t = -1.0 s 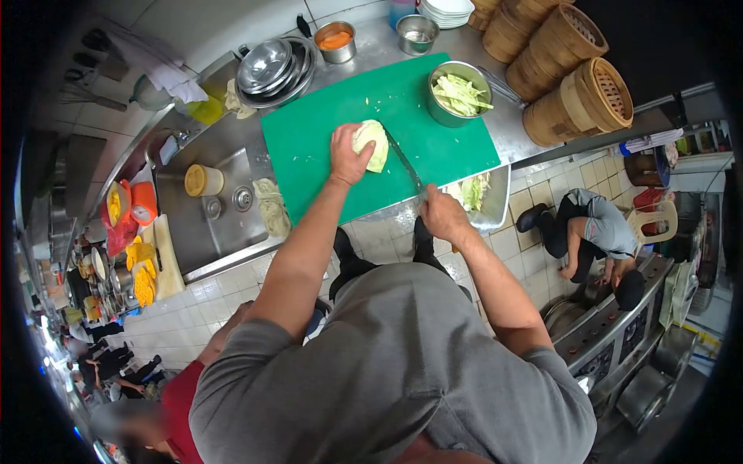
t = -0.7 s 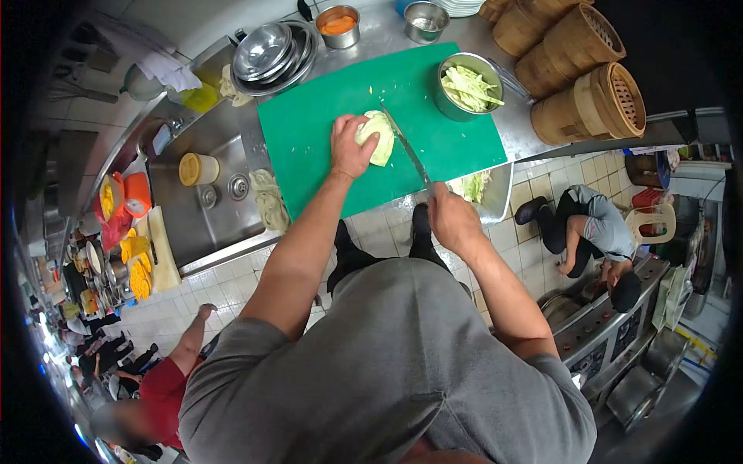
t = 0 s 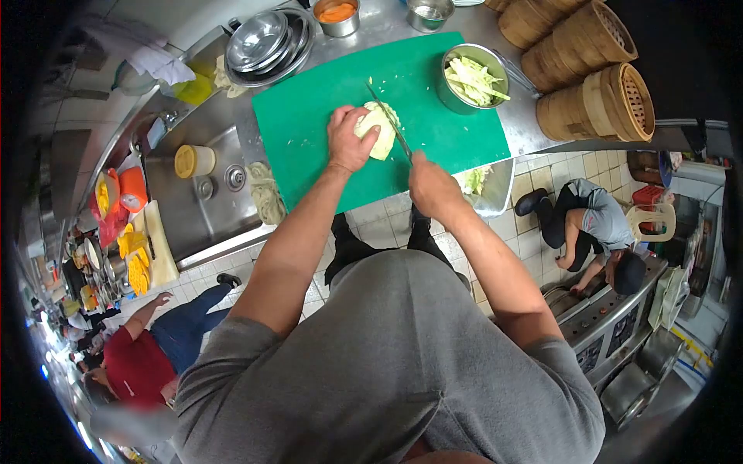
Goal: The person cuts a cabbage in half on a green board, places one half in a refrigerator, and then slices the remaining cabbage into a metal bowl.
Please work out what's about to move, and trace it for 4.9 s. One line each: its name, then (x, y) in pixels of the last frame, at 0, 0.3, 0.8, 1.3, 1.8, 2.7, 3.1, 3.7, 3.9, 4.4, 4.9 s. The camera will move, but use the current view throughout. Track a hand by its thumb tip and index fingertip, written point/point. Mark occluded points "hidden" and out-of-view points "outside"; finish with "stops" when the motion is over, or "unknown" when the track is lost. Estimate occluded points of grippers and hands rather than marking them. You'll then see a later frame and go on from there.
kitchen knife: (395, 128) (398, 123) (408, 156) (386, 123) (396, 148) (398, 150) (380, 121) (402, 154) (402, 153) (383, 121) (396, 153)
right hand: (420, 178)/(421, 170) (420, 172)/(424, 166) (437, 209)/(439, 200) (416, 175)/(416, 166) (428, 198)/(426, 186) (429, 204)/(432, 194) (409, 167)/(408, 158) (436, 210)/(436, 196) (434, 208)/(437, 198) (409, 170)/(408, 161) (431, 204)/(434, 193)

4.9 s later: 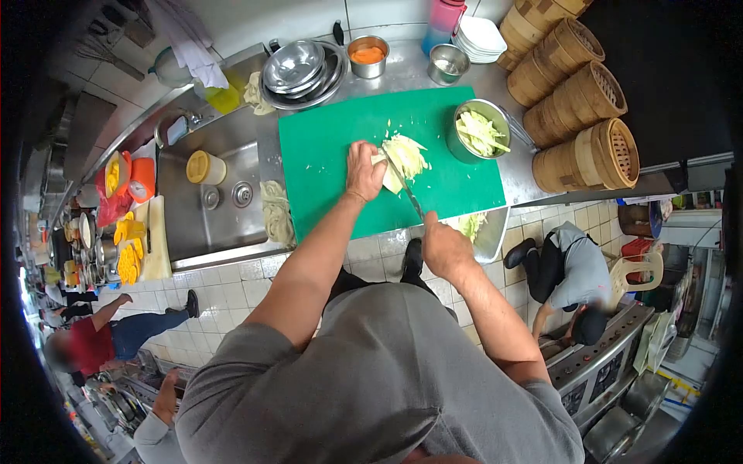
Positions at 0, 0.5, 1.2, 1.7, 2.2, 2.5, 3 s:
kitchen knife: (407, 189) (390, 162) (406, 187) (390, 165) (403, 192) (400, 188) (387, 166)
right hand: (433, 238)/(437, 229) (411, 204)/(411, 199) (434, 241)/(435, 230) (412, 212)/(412, 203) (428, 238)/(427, 228) (422, 233)/(422, 222) (409, 208)/(409, 200)

